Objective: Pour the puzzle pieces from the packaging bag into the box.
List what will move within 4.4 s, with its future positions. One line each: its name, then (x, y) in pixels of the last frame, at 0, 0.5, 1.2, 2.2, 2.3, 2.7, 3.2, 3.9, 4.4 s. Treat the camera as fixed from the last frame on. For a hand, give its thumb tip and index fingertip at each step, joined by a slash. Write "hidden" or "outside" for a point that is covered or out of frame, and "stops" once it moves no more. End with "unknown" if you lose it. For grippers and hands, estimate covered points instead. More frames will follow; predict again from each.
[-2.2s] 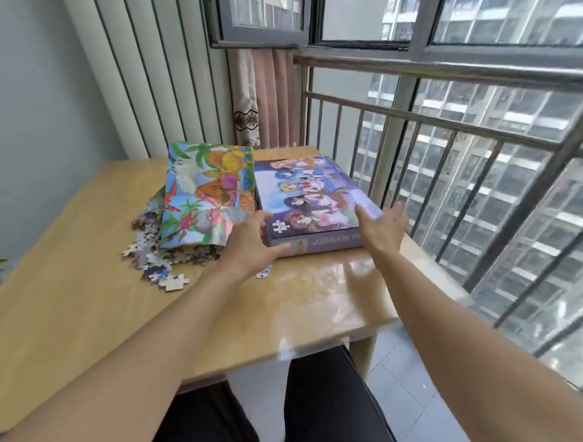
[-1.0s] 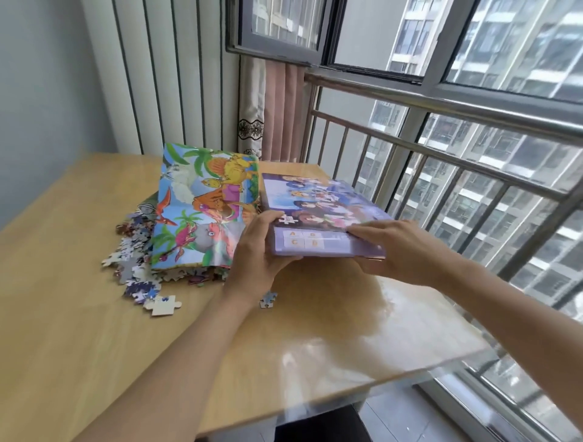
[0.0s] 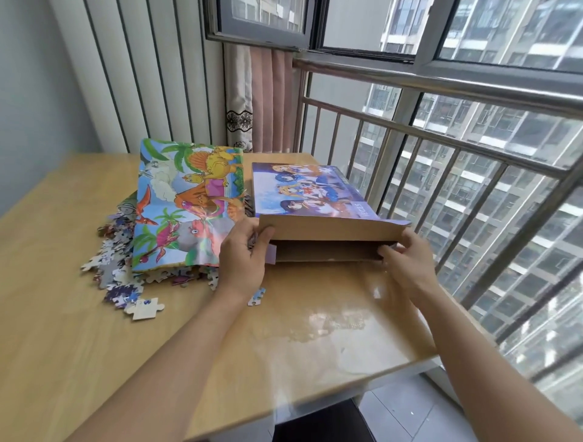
purple jigsaw puzzle box: (317, 208) (323, 212) (302, 218) stops
colorful dinosaur picture sheets: (189, 205) (189, 205) (195, 205) (184, 144) (186, 130) (189, 127) (195, 165) (174, 210) (164, 187)
left hand: (272, 226)/(272, 232) (291, 264)/(278, 247) (143, 222)/(120, 213) (121, 216)/(111, 200) (119, 214)/(112, 198) (118, 204)/(112, 192) (118, 216)/(110, 203) (103, 205)/(136, 221) (135, 224)/(119, 195)
right hand: (382, 253)/(379, 234) (396, 255)/(407, 229) (208, 203)/(245, 190) (222, 123)/(215, 127) (223, 112)/(216, 114) (240, 117)/(231, 119) (253, 153)/(246, 157) (213, 196)/(217, 187) (197, 188)/(208, 195)

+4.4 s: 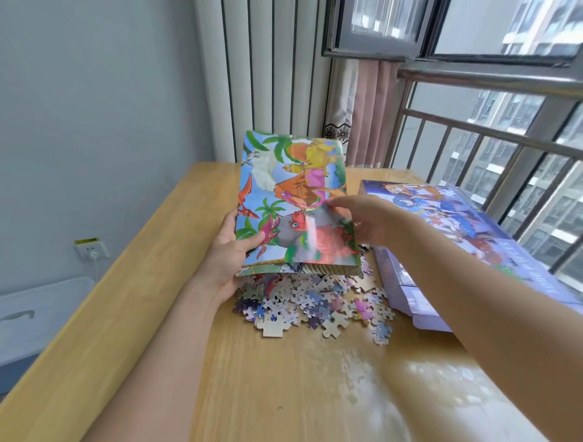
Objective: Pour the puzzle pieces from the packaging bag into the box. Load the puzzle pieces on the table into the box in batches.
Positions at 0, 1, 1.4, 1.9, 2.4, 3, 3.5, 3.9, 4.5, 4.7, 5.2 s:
purple jigsaw puzzle box: (446, 242) (446, 242) (446, 242) (431, 230) (481, 216) (472, 228) (470, 230) (465, 233) (459, 246) stops
colorful dinosaur picture sheets: (293, 202) (442, 244) (506, 267) outside (578, 362) (503, 305) (514, 285) hidden hidden hidden hidden
left hand: (266, 237)/(253, 206) (348, 253)/(371, 237) (420, 294)/(430, 286) (440, 267)/(442, 279) (462, 213)/(451, 222) (462, 233)/(458, 234) (464, 232)/(460, 230) (453, 240)/(453, 236) (403, 294)/(421, 269) (312, 271)/(324, 245) (296, 289)/(305, 262)
right hand: (322, 204)/(326, 211) (481, 236)/(472, 236) (544, 268)/(514, 265) outside outside outside/(555, 311) (543, 290)/(533, 292) (504, 318)/(497, 285) (457, 334)/(431, 326) (363, 311)/(364, 263) (300, 314)/(322, 244)

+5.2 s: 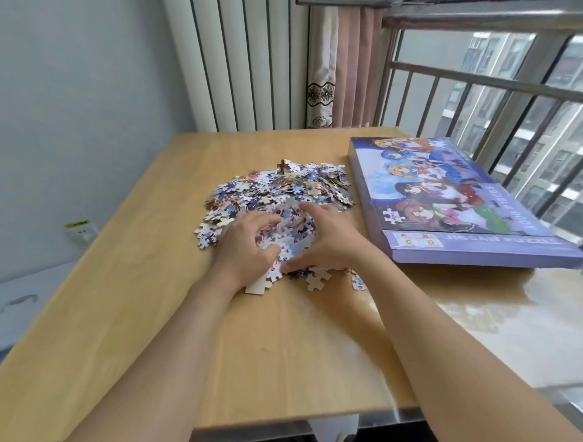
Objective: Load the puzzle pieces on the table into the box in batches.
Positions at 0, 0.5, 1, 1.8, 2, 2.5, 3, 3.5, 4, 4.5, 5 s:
purple jigsaw puzzle box: (437, 196) (437, 196) (437, 196) (437, 196) (437, 196) (437, 196) (437, 196) (437, 196) (437, 196) (439, 190) (429, 172)
handful of puzzle pieces: (290, 235) (288, 223) (296, 212) (306, 224) (308, 220) (306, 219) (313, 218) (330, 187) (375, 186) (375, 184) (415, 201)
left hand: (275, 246)/(283, 220) (283, 231)/(283, 205) (288, 219)/(280, 200) (296, 220)/(303, 210) (280, 210)/(287, 197) (291, 211)/(295, 201) (300, 215)/(304, 206) (309, 176)/(323, 172) (343, 225)/(360, 189) (386, 226)/(384, 234) (356, 153)/(359, 154)
right hand: (280, 269)/(300, 203) (285, 241)/(297, 200) (295, 219)/(310, 196) (302, 216)/(309, 212) (307, 214)/(314, 208) (303, 210)/(301, 209) (308, 203)/(317, 198) (315, 179)/(328, 175) (367, 171)/(380, 169) (365, 161)/(370, 164) (406, 178)/(405, 183)

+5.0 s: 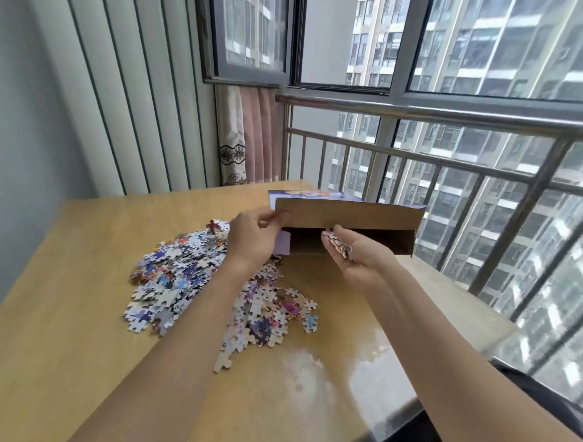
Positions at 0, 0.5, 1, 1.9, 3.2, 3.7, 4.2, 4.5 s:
purple jigsaw puzzle box: (339, 217) (338, 217) (351, 204) (340, 234) stops
handful of puzzle pieces: (338, 244) (336, 240) (331, 224) hidden hidden hidden hidden hidden
handful of puzzle pieces: hidden hidden hidden (239, 304) (215, 301) (216, 293) (220, 290) (223, 289)
left hand: (285, 211)/(287, 211) (285, 209)/(286, 211) (292, 205)/(294, 207) (224, 278)/(223, 271) (224, 331)/(216, 286) (234, 312)/(219, 264) (246, 318)/(220, 248) (245, 315)/(215, 249)
right hand: (328, 228)/(327, 231) (344, 227)/(340, 227) (352, 196)/(344, 202) (227, 345)/(263, 302) (212, 324)/(220, 277) (213, 316)/(219, 276) (207, 308)/(220, 269) (209, 301)/(220, 273)

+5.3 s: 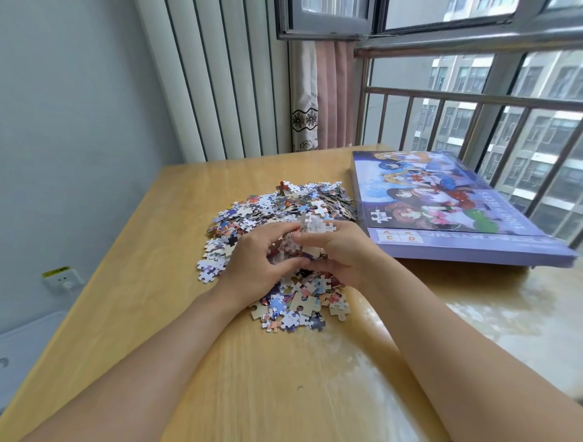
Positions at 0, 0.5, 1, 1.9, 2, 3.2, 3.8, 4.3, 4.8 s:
purple jigsaw puzzle box: (432, 202) (432, 202) (432, 202) (454, 183) (455, 182) (460, 154) (467, 129) (436, 192) (437, 199)
handful of puzzle pieces: (305, 239) (320, 225) (379, 253) (442, 215) (442, 212) (411, 178) hidden hidden hidden
single blue puzzle piece: hidden (388, 303) (388, 303) (388, 303) (388, 303) (388, 303) (388, 303) (388, 303) (373, 299)
left hand: (307, 260)/(299, 220) (274, 223)/(280, 215) (353, 255)/(382, 222) (400, 178)/(402, 172) (402, 178)/(403, 171) (389, 130)/(398, 122) (383, 99)/(387, 112) (382, 220)/(383, 222) (320, 296)/(313, 266)
right hand: (290, 240)/(297, 230) (304, 221)/(308, 227) (372, 249)/(362, 245) (436, 205)/(440, 199) (437, 210)/(442, 193) (435, 203)/(420, 171) (451, 166)/(450, 176) (392, 301)/(393, 280) (380, 306)/(370, 296)

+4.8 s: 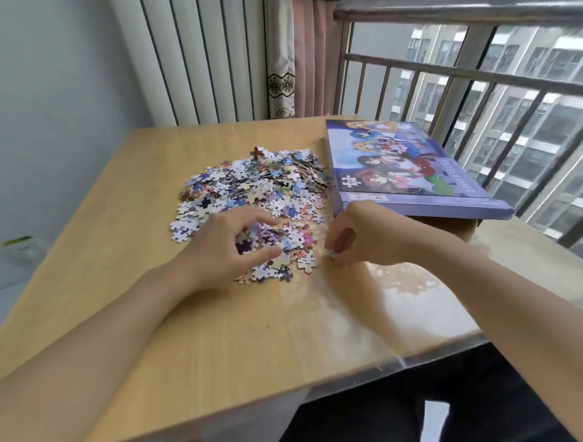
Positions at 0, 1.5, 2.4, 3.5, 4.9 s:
purple jigsaw puzzle box: (399, 166) (399, 166) (399, 166) (392, 164) (430, 149)
handful of puzzle pieces: hidden (277, 188) (284, 177) (363, 250) (406, 171)
left hand: (284, 251)/(279, 226) (250, 213)/(233, 187) (244, 210)/(232, 187) (338, 192)/(351, 196) (390, 126)/(388, 139)
right hand: (340, 260)/(331, 252) (275, 209)/(272, 169) (278, 176)/(290, 175) (362, 245)/(355, 246) (422, 175)/(431, 169)

